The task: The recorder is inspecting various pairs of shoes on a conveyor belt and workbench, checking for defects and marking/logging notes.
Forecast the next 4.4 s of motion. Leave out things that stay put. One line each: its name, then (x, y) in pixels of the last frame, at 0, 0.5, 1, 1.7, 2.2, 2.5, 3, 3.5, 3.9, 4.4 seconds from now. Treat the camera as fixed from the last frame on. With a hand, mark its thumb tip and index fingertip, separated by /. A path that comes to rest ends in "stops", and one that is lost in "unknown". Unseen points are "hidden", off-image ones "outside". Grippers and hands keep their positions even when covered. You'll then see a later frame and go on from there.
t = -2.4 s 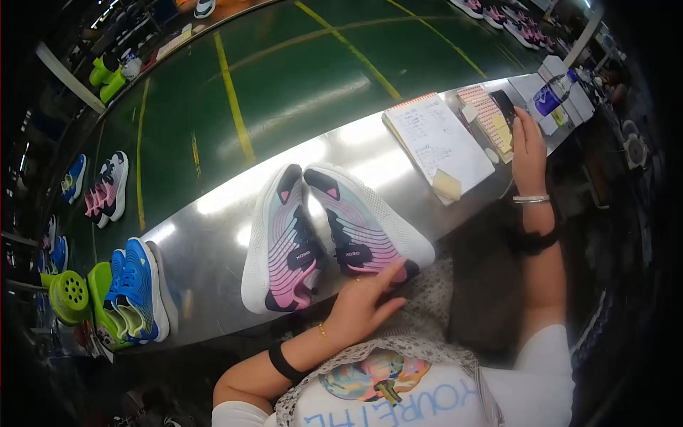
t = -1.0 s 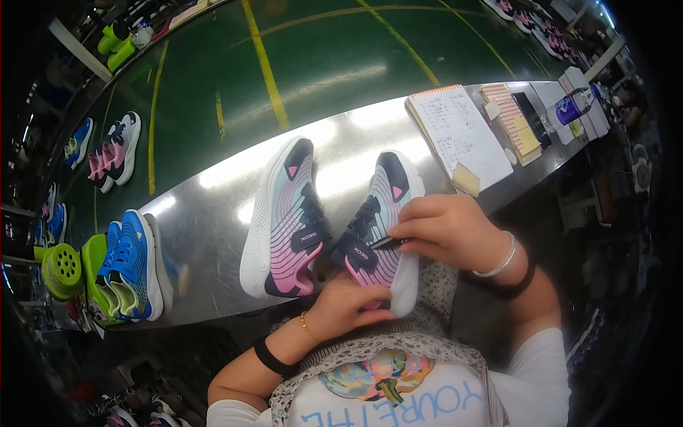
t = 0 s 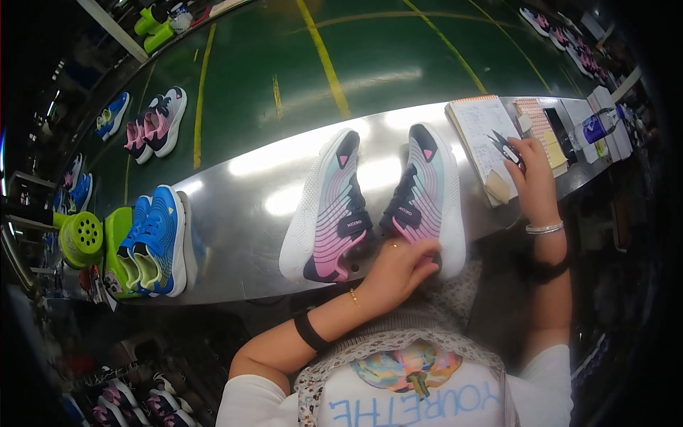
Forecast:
pink and navy sneaker: (329, 210) (332, 208) (335, 190) (331, 193) (311, 193) (311, 195) (311, 198) (274, 183) stops
pink and navy sneaker: (429, 201) (426, 200) (419, 188) (410, 184) (421, 175) (422, 176) (429, 177) (422, 187) (422, 222) (390, 216)
black thread snips: (508, 151) (495, 167) stops
left hand: (434, 277)/(437, 246) (312, 214)/(300, 185) (303, 183)/(331, 172) (303, 184)/(331, 174) (279, 186)/(313, 170) unknown
right hand: (508, 166)/(509, 146) (448, 209)/(451, 170) (444, 179)/(415, 171) (433, 181)/(402, 168) (428, 177)/(389, 165) (434, 180)/(390, 167) (439, 178)/(397, 166) (435, 204)/(394, 182) (413, 243)/(382, 207) unknown

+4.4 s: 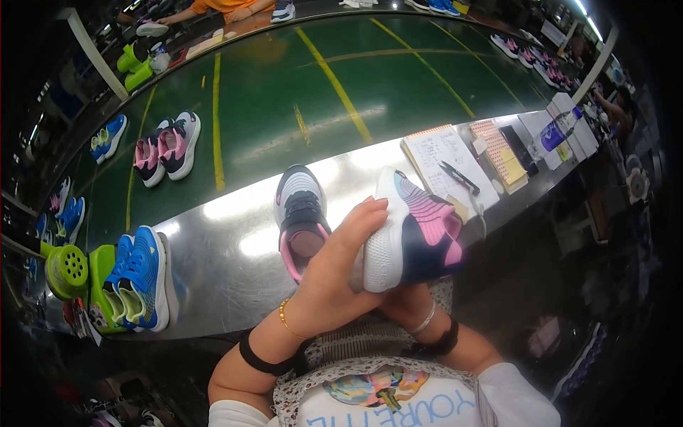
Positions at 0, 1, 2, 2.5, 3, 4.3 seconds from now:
pink and navy sneaker: (391, 222) (331, 215) (327, 224) (327, 229) (325, 232) (363, 263)

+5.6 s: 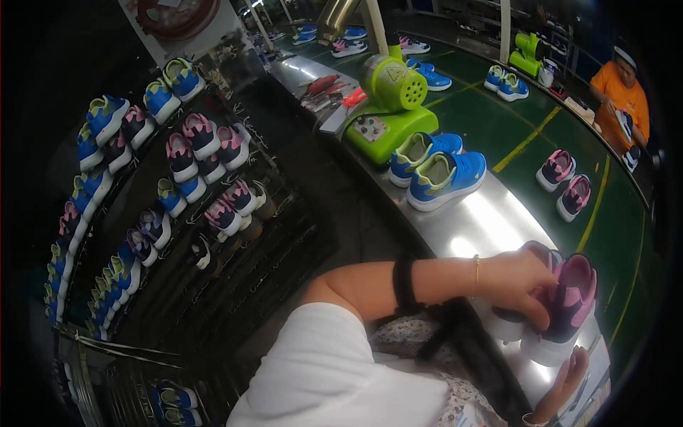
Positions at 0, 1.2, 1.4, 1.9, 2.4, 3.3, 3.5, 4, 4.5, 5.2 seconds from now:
pink and navy sneaker: (525, 275) (152, 201) (149, 201) hidden hidden hidden hidden hidden hidden hidden
pink and navy sneaker: (566, 307) (172, 180) (168, 179) hidden hidden hidden hidden hidden hidden hidden
pink and navy sneaker: (556, 170) (556, 170) (556, 170) (556, 170) (580, 186) (548, 288) (539, 289) (536, 290) (545, 279) (547, 277)
pink and navy sneaker: (574, 197) (574, 197) (574, 197) (574, 197) (591, 215) (556, 323) (554, 325) (556, 334) (567, 327) (567, 322)
left hand: (536, 334)/(539, 302) (171, 193)/(160, 184) (170, 197)/(159, 178) (388, 225)/(397, 194) (572, 233)/(579, 213) (526, 286)/(533, 267) (512, 297)/(523, 278) (512, 291)/(521, 291) (516, 293)/(529, 277) (505, 311)/(536, 277)
right hand: (566, 362)/(578, 350) (504, 356)/(525, 316) (503, 357)/(524, 317) (512, 346)/(535, 330) (523, 349)/(540, 342) (552, 355)/(556, 344) (541, 353)/(554, 341) (545, 359)/(550, 343) (543, 359)/(564, 344) (530, 354)/(568, 342)

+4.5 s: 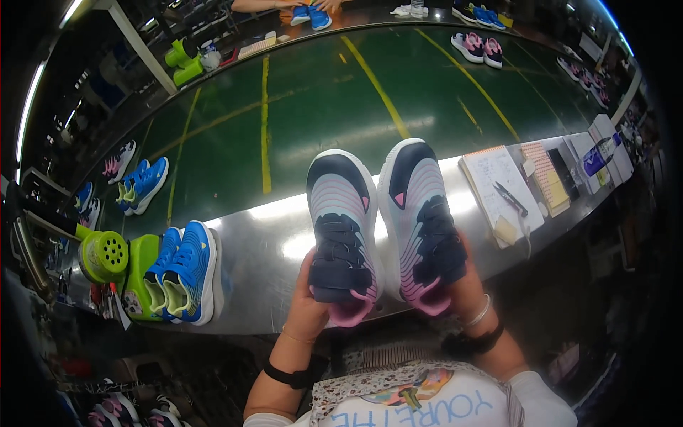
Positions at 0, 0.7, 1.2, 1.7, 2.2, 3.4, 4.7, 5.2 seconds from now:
pink and navy sneaker: (343, 235) (341, 232) (338, 230) (341, 235) (344, 257) (332, 247) (338, 244) (425, 163)
pink and navy sneaker: (420, 226) (413, 228) (417, 228) (417, 229) (413, 247) (423, 236) (382, 222) (393, 231)
left hand: (334, 282)/(330, 249) (350, 297)/(327, 258) (345, 293)/(332, 262) (338, 296)/(323, 256) (313, 258)/(303, 238) (297, 246)/(321, 231) (313, 269)/(311, 243) (305, 296)/(306, 281)
right hand: (438, 270)/(440, 231) (420, 286)/(437, 244) (417, 292)/(434, 256) (425, 288)/(428, 251) (444, 243)/(446, 218) (448, 230)/(426, 218) (372, 297)/(368, 270) (485, 235)/(443, 202)

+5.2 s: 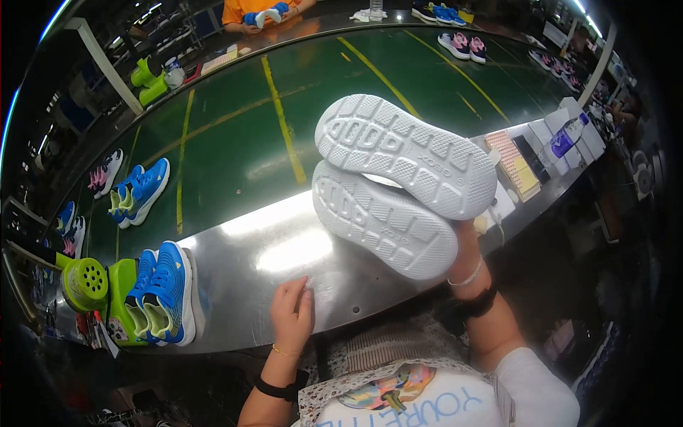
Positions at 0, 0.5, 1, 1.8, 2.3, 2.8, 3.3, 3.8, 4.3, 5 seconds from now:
pink and navy sneaker: (406, 155) (348, 204) (354, 95) stops
pink and navy sneaker: (382, 222) (392, 147) (397, 83) stops
blue sneaker with lime lining: (126, 192) (126, 192) (126, 192) (126, 192) (130, 192) (179, 177) (267, 248) (279, 255) (279, 263) (279, 267)
blue sneaker with lime lining: (146, 192) (146, 192) (146, 192) (146, 192) (159, 193) (214, 184) (330, 249) (343, 244) (347, 253) (344, 258)
left hand: (306, 293)/(306, 278) (300, 295)/(299, 286) (291, 299)/(291, 292) (177, 206)/(166, 187) (151, 222)/(139, 214) (199, 208)/(190, 210) (289, 310)/(295, 292) (267, 278)/(269, 253) (268, 284)/(281, 270) (269, 289)/(278, 273)
right hand: (474, 202)/(429, 183) (418, 239)/(382, 205) (361, 149)/(365, 135) (384, 267)/(385, 266) (388, 259)/(387, 260) (376, 266)/(376, 254) (352, 272)/(359, 235) (360, 267)/(364, 239) (364, 276)/(352, 259) (355, 280)/(344, 262)

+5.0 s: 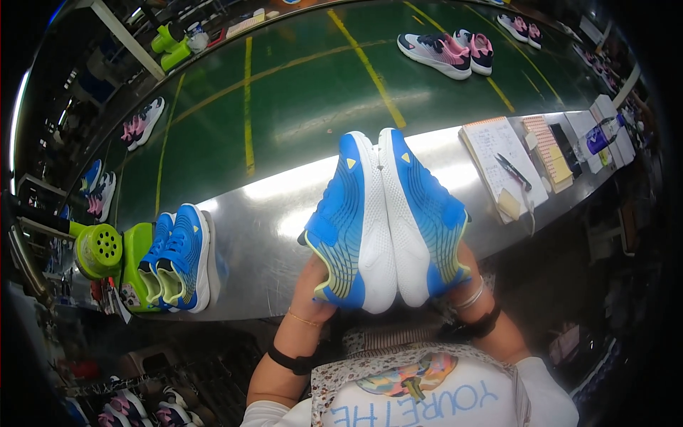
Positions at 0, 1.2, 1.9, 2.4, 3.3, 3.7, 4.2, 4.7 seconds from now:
blue sneaker with lime lining: (350, 224) (338, 214) (335, 210) (332, 205) (333, 230) (333, 232) (328, 213) (340, 212)
blue sneaker with lime lining: (425, 219) (425, 203) (418, 202) (417, 199) (405, 225) (402, 224) (412, 202) (402, 206)
left hand: (333, 250)/(343, 232) (331, 276)/(314, 232) (334, 274)/(320, 240) (324, 277)/(320, 238) (297, 237)/(289, 220) (306, 234)/(317, 218) (308, 215)/(328, 202) (314, 212)/(339, 202)
right hand: (435, 244)/(421, 224) (440, 255)/(452, 209) (432, 263)/(443, 226) (436, 262)/(435, 227) (437, 222)/(441, 200) (430, 226)/(422, 201) (433, 196)/(405, 191) (420, 199)/(395, 196)

